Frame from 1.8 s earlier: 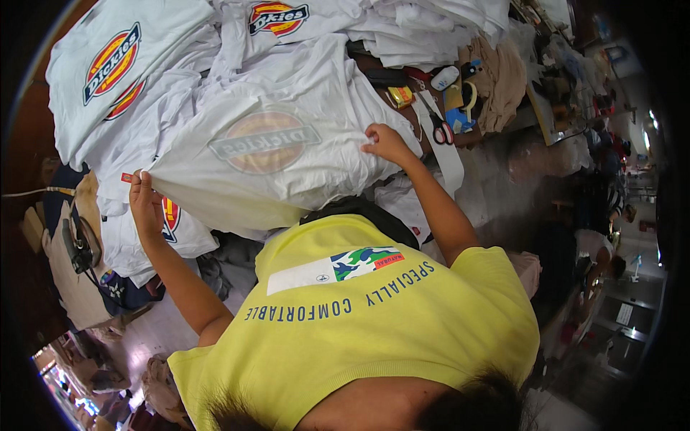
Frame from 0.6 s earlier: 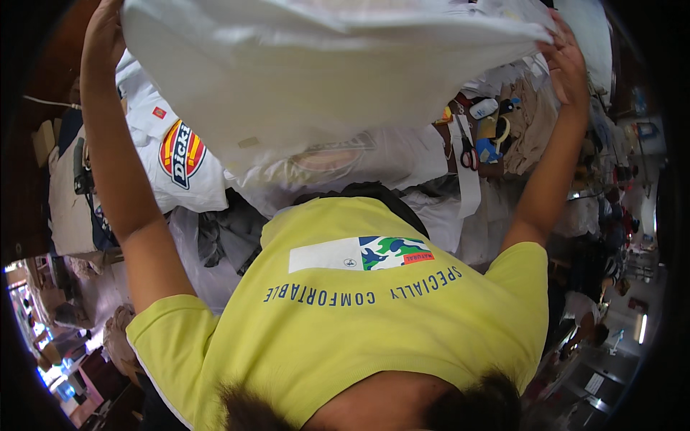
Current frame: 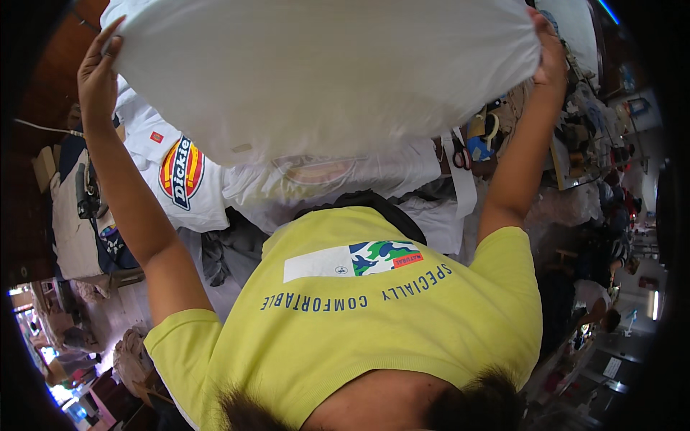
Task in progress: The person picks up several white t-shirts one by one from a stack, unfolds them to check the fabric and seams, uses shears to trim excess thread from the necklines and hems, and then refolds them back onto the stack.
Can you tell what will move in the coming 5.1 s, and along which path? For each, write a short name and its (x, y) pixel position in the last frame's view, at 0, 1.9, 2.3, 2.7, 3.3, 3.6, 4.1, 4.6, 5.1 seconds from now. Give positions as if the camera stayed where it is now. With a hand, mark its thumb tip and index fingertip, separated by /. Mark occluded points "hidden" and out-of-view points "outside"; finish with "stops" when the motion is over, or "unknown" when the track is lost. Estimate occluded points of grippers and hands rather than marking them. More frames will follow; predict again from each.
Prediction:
white inside-out t-shirt: (323, 75) (534, 116) (551, 245) (578, 192) (474, 2) (477, 28) stops
white inside-out t-shirt: (329, 175) (329, 175) (329, 175) (329, 175) (356, 124) (330, 137) (324, 136) (324, 102) (299, 113)
left hand: (119, 39)/(125, 23) (557, 57)/(568, 42) (538, 326)/(548, 343) (501, 234)/(528, 263) (307, 138)/(307, 123) (254, 172)/(247, 159) (243, 192)/(232, 191) (111, 119)/(116, 119) (205, 100)/(189, 87)
right hand: (532, 21)/(525, 5) (539, 193)/(547, 188) (486, 208)/(494, 196) (586, 122)/(589, 110) outside (429, 92)/(430, 88) (412, 159)/(418, 158) (520, 63)/(517, 61) (384, 79)/(389, 66)

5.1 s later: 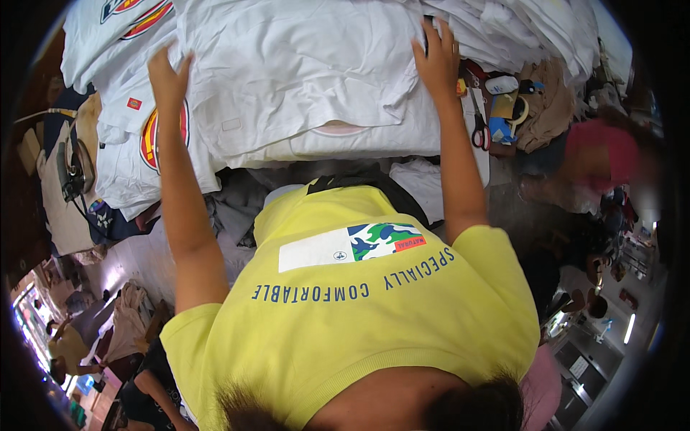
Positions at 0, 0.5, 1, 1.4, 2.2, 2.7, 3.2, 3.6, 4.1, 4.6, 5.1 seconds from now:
white inside-out t-shirt: (307, 70) (300, 69) (311, 79) (333, 79) (340, 62) (324, 72) (324, 72) (324, 72) (364, 67) (369, 50) (329, 53)
small piece of masking tape: hidden hidden hidden hidden (511, 138) (497, 135) (447, 127) (393, 123) (312, 124) hidden hidden
left hand: (191, 52)/(172, 39) (215, 147)/(208, 149) (210, 150)/(206, 151) (217, 154)/(203, 153) (213, 152)/(202, 148) (216, 150)/(196, 145) (278, 160)/(287, 141) (279, 158)/(286, 141) (310, 144)/(311, 138) (276, 104)/(278, 101) (285, 108)/(285, 103)
right hand: (416, 39)/(426, 26) (397, 109)/(402, 91) (435, 123)/(448, 110) (508, 129)/(513, 130) (509, 142)/(509, 143) (494, 132)/(494, 132) (314, 126)/(295, 105) (318, 121)/(324, 99) (448, 130)/(461, 116) (430, 113)/(440, 98) (476, 141)/(484, 131)

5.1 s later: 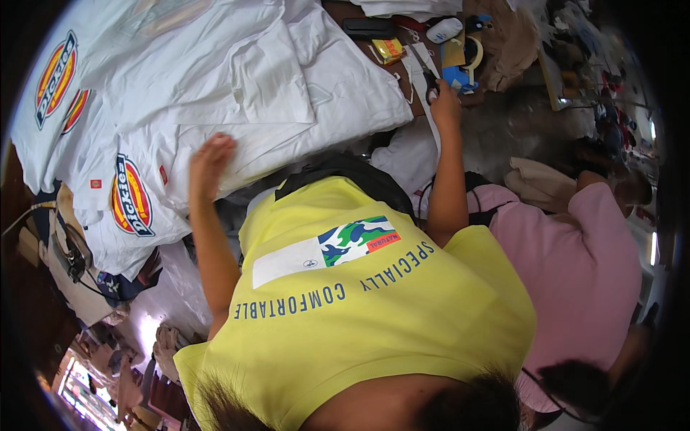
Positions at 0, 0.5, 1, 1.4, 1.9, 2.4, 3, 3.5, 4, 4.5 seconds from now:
white inside-out t-shirt: (221, 81) (202, 79) (173, 85) (163, 89) (161, 88) (158, 88) (155, 90) (151, 92) (147, 94) (142, 96)
black-handled shears: (428, 80) (387, 84) (276, 105) (272, 106) (258, 105) (265, 104) (259, 103) (253, 103) (245, 100) (232, 101)
left hand: (218, 140)/(220, 134) (224, 117)/(224, 119) (231, 115)/(225, 106) (231, 115)/(223, 107) (231, 117)/(222, 107) (219, 117)/(213, 108) (211, 117)/(203, 108) (206, 116)/(197, 106) (201, 116)/(191, 108) (199, 118)/(186, 109)
right hand: (434, 97)/(439, 84) (381, 95)/(380, 71) (291, 136)/(285, 97) (287, 133)/(281, 99) (276, 136)/(268, 95) (279, 131)/(274, 96) (273, 132)/(270, 96) (265, 128)/(264, 98) (257, 129)/(254, 94) (248, 131)/(241, 93)

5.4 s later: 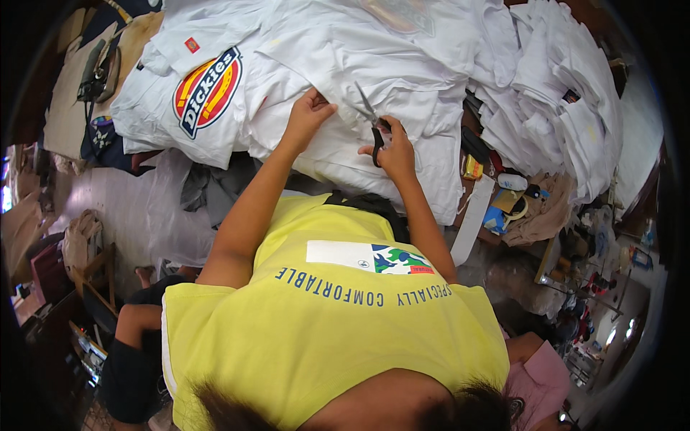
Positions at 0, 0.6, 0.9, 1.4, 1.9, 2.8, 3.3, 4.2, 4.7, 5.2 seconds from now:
white inside-out t-shirt: (361, 56) (362, 107) (355, 91) (354, 94) (358, 98) (358, 102) (359, 100) (357, 107) (357, 110) (357, 114)
black-handled shears: (374, 121) (477, 204) (480, 197) (480, 216) (483, 219) hidden hidden (475, 211) stops
left hand: (334, 107)/(332, 91) (238, 142)/(244, 129) (246, 116)/(238, 117) (238, 105)/(235, 110) (235, 105)/(231, 110) (239, 113)/(234, 117) (245, 117)/(236, 117) (305, 162)/(314, 146) (306, 150)/(306, 140) (292, 165)/(304, 160)
right hand: (367, 141)/(384, 121) (471, 196)/(484, 192) (475, 184)/(486, 186) (473, 220)/(487, 208) (480, 220)/(489, 214) (472, 176)/(475, 173) (474, 177)/(477, 172) (348, 165)/(344, 154) (348, 151)/(350, 140) (352, 168)/(348, 166)

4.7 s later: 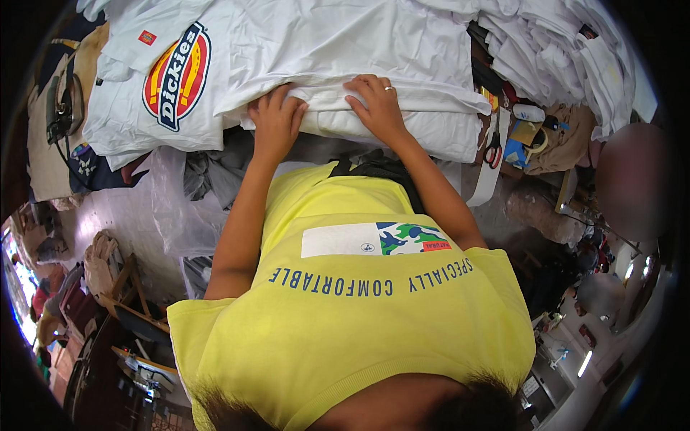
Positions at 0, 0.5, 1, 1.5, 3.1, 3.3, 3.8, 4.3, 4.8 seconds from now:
white inside-out t-shirt: (350, 54) (352, 58) (345, 56) (333, 41) (356, 45) (359, 46) (361, 62) (353, 57) (362, 56)
left hand: (303, 109)/(300, 98) (291, 129)/(303, 121) (251, 114)/(254, 103) (214, 86)/(230, 66) (210, 84)/(222, 66) (213, 82)/(223, 66) (243, 172)/(244, 166) (220, 59)/(209, 59) (225, 43)/(225, 47)
right hand: (350, 100)/(350, 88) (358, 118)/(353, 116) (368, 95)/(368, 90) (368, 60)/(375, 61) (465, 114)/(466, 103) (469, 104)/(470, 99) (471, 155)/(473, 147) (471, 82)/(468, 83) (469, 59)/(468, 60)

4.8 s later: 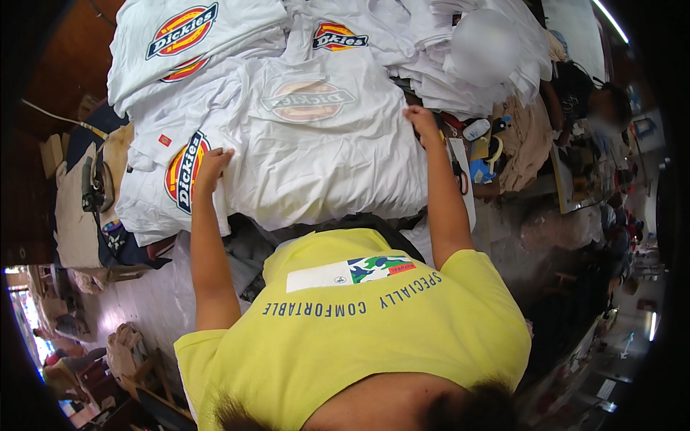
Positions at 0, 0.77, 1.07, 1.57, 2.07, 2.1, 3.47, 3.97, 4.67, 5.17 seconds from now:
white inside-out t-shirt: (318, 140) (332, 80) (371, 144) (428, 202) (460, 92) (462, 93) (543, 221) (483, 23) (482, 31) (487, 44)
small piece of masking tape: hidden hidden hidden hidden hidden hidden hidden (475, 37) (485, 51) hidden
left hand: (219, 147)/(220, 151) (94, 45)/(104, 41) (84, 99)/(64, 118) (465, 54)/(447, 33) outside outside (554, 193)/(553, 178) (470, 10)/(456, 14) (499, 14)/outside (265, 168)/(258, 154)
right hand: (404, 110)/(404, 111) (587, 86)/(587, 85) (605, 215)/(609, 217) (492, 56)/(510, 37) (508, 177)/(511, 160) (520, 174)/(522, 159) (603, 193)/(607, 191) (501, 7)/(504, 9) (499, 7)/(506, 3) (448, 107)/(446, 106)

